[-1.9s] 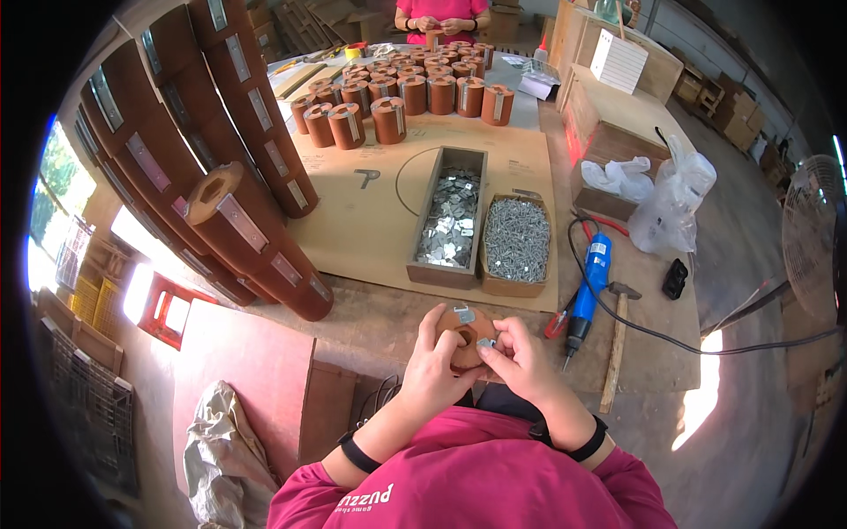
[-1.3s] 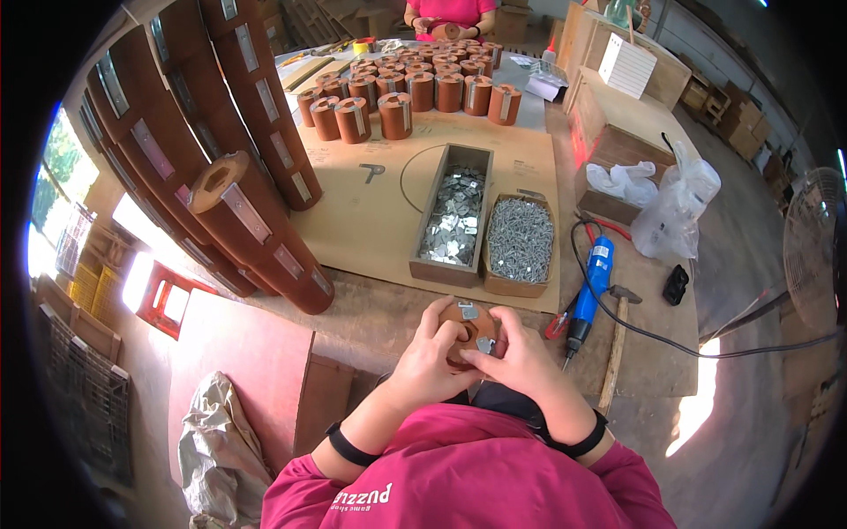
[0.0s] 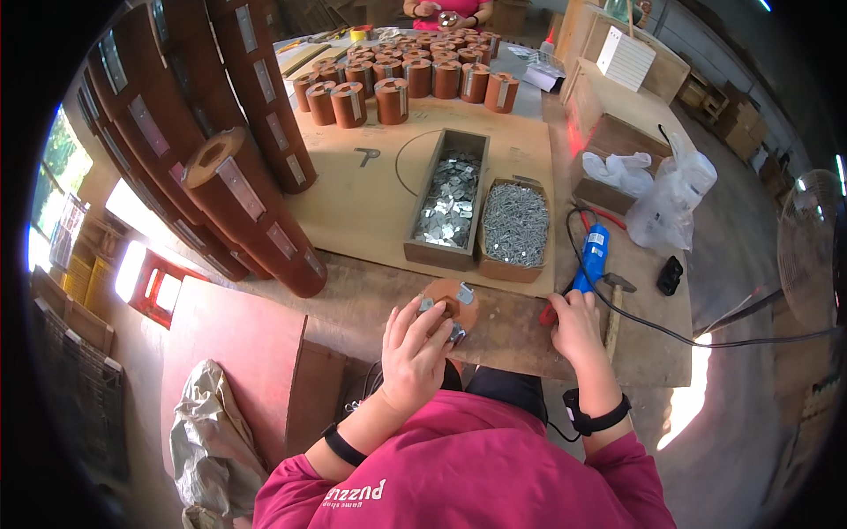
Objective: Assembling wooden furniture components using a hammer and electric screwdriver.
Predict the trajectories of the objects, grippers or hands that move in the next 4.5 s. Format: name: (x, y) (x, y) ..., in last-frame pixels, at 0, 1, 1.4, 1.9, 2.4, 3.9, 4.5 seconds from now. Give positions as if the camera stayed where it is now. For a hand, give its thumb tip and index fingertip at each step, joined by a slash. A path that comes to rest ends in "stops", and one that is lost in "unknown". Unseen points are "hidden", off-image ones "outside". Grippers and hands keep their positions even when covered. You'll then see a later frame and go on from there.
red-handled screwdriver: (551, 311) (550, 274) (498, 278) (481, 282) (460, 274) (473, 270) (479, 271)
left hand: (444, 344)/(449, 325) (452, 334)/(437, 322) (455, 337)/(430, 303) (453, 337)/(435, 303) (451, 338)/(434, 302) (446, 339)/(432, 309) (446, 339)/(432, 309)
right hand: (564, 324)/(553, 305) (542, 276)/(559, 242) (531, 234)/(497, 265) (490, 246)/(476, 274) (479, 245)/(459, 245) (487, 235)/(466, 246) (482, 242)/(476, 235)

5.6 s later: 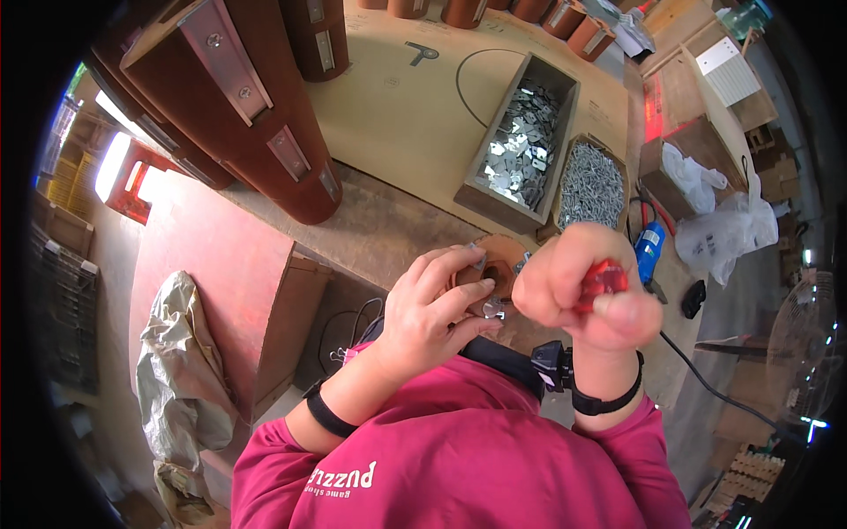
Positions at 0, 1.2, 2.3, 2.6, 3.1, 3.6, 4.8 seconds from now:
brown wooden cylinder with metal brackets: (495, 272) (484, 269) (464, 261) (459, 257) (457, 255) (462, 263) (499, 5)
red-handled screwdriver: (596, 283) (524, 310) (508, 258) (502, 257) (507, 257) (599, 322) (579, 303)
left hand: (489, 321)/(485, 286) (491, 313)/(495, 298) (466, 310)/(454, 229) (458, 307)/(442, 230) (454, 303)/(429, 232) (460, 311)/(433, 255) (509, 30)/(468, 5)
right hand: (599, 316)/(567, 309) (519, 317)/(523, 260) (501, 252)/(508, 245) (492, 254)/(503, 252) (495, 252)/(508, 250) (597, 322)/(605, 314) (555, 324)/(558, 318)

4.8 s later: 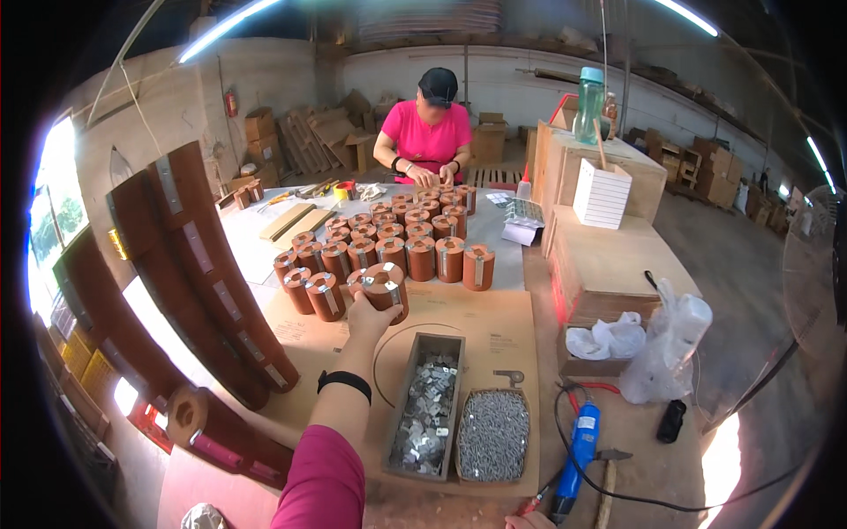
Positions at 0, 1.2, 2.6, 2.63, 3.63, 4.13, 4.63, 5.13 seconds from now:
brown wooden cylinder with metal brackets: (385, 292) (384, 265) (389, 276) stops
red-handled screwdriver: (535, 500) (553, 486) (561, 463) (561, 464) (554, 455) stops
brown wooden cylinder with metal brackets: (205, 426) (205, 426) (205, 426) (205, 426) outside (478, 520) stops
left hand: (401, 310)/(367, 297) (389, 279)/(346, 269) (205, 455)/(171, 435) (205, 452)/(169, 432) outside/(414, 506) outside/(459, 500) stops
right hand: (512, 525)/(512, 521) (510, 517)/(514, 514) (560, 474)/(557, 465) (564, 475)/(563, 465) outside/(511, 517) outside/(504, 494) (510, 500)/(511, 488) (505, 511)/(510, 506)

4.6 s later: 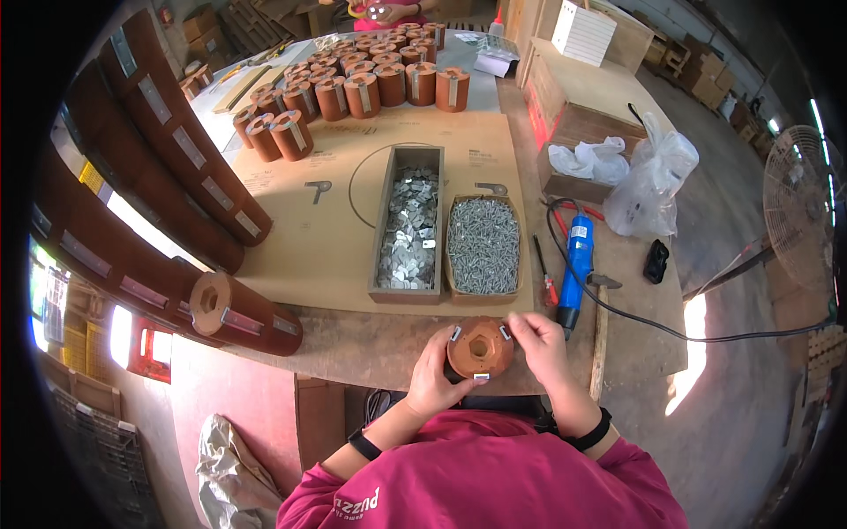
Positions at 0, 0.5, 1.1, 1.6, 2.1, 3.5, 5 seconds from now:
right hand: (507, 327)/(506, 314) (505, 337)/(509, 332) (503, 346)/(509, 335) (518, 322)/(519, 320) (485, 346)/(491, 307) (474, 311)/(474, 315) (485, 327)/(470, 316)

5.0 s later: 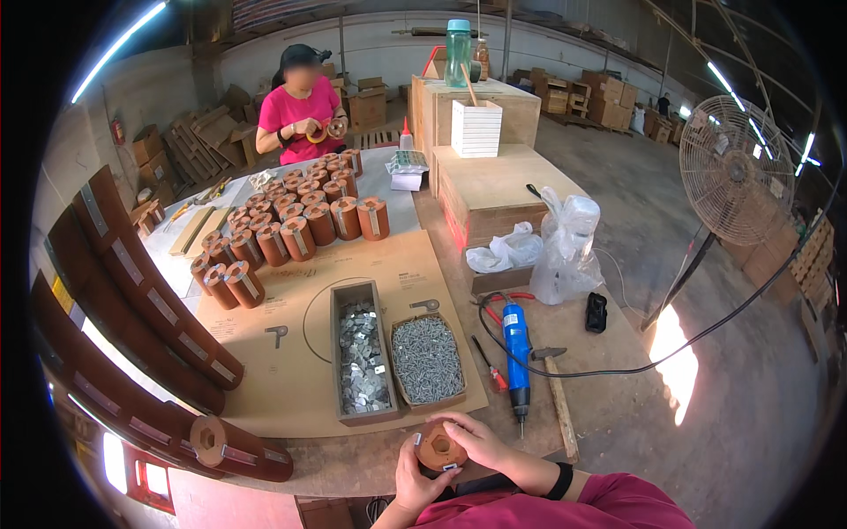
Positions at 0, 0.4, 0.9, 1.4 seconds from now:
right hand: (447, 424)/(432, 418) (448, 432)/(441, 414) (440, 474)/(441, 415) (442, 471)/(447, 409)

